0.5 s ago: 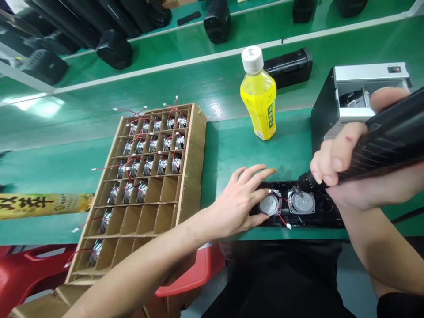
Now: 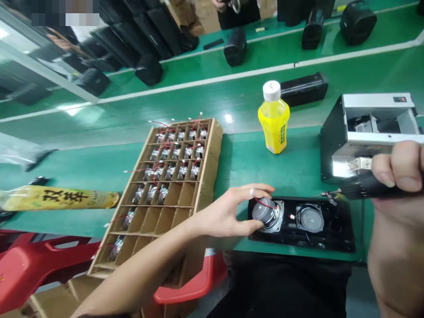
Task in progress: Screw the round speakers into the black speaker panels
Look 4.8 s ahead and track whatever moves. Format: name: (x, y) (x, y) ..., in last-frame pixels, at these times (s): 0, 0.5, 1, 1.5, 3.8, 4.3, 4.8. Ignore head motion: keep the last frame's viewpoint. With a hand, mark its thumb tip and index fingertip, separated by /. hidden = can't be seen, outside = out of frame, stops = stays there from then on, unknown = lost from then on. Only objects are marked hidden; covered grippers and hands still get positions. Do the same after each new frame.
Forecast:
black electric screwdriver: (405, 193) outside outside outside hidden hidden outside
round speaker with red wire: (266, 214) (263, 178) (366, 222) (381, 228) (278, 212) (280, 211) (279, 217)
left hand: (262, 224)/(272, 203) (257, 165)/(276, 175) (370, 203)/(389, 238) (378, 211)/(409, 246) (273, 222)/(274, 210) (269, 218)/(276, 206) outside/(353, 301)

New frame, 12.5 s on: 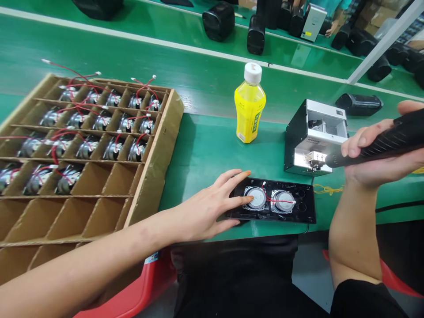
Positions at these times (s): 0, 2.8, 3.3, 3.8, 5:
black electric screwdriver: (384, 141) hidden (283, 160) (301, 157) (271, 152)
left hand: (237, 216)/(254, 199) (250, 190)/(255, 192) (252, 188)/(251, 189) (252, 186)/(250, 189) (246, 229)/(258, 196)

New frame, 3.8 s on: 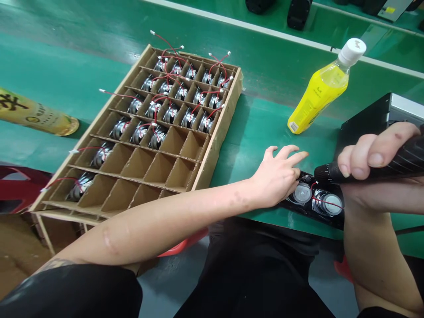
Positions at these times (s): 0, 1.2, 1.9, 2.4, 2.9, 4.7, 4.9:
black electric screwdriver: (384, 163) (366, 150) (350, 150) (341, 144) (346, 143) outside outside
black speaker panel: (315, 199) (315, 199) (315, 199) (315, 199) (315, 199) (283, 193) (285, 192)
left hand: (296, 180)/(291, 183) (283, 220)/(300, 192) (282, 209)/(300, 191) (282, 208)/(300, 190) (283, 208)/(301, 190) (273, 177)/(280, 187) (278, 176)/(283, 185)
right hand: outside/(415, 105) outside/(377, 90) outside/(333, 109) unknown

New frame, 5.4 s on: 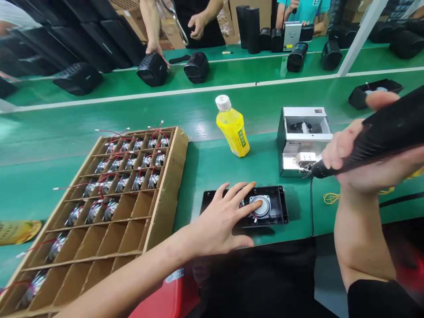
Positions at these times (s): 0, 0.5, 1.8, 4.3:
black electric screwdriver: (378, 137) (313, 145) (280, 146) (338, 143)
round speaker with red wire: (260, 207) (260, 207) (260, 207) (270, 205)
left hand: (254, 243)/(261, 204) (249, 227)/(260, 205) (250, 227)/(260, 204) (247, 234)/(262, 209)

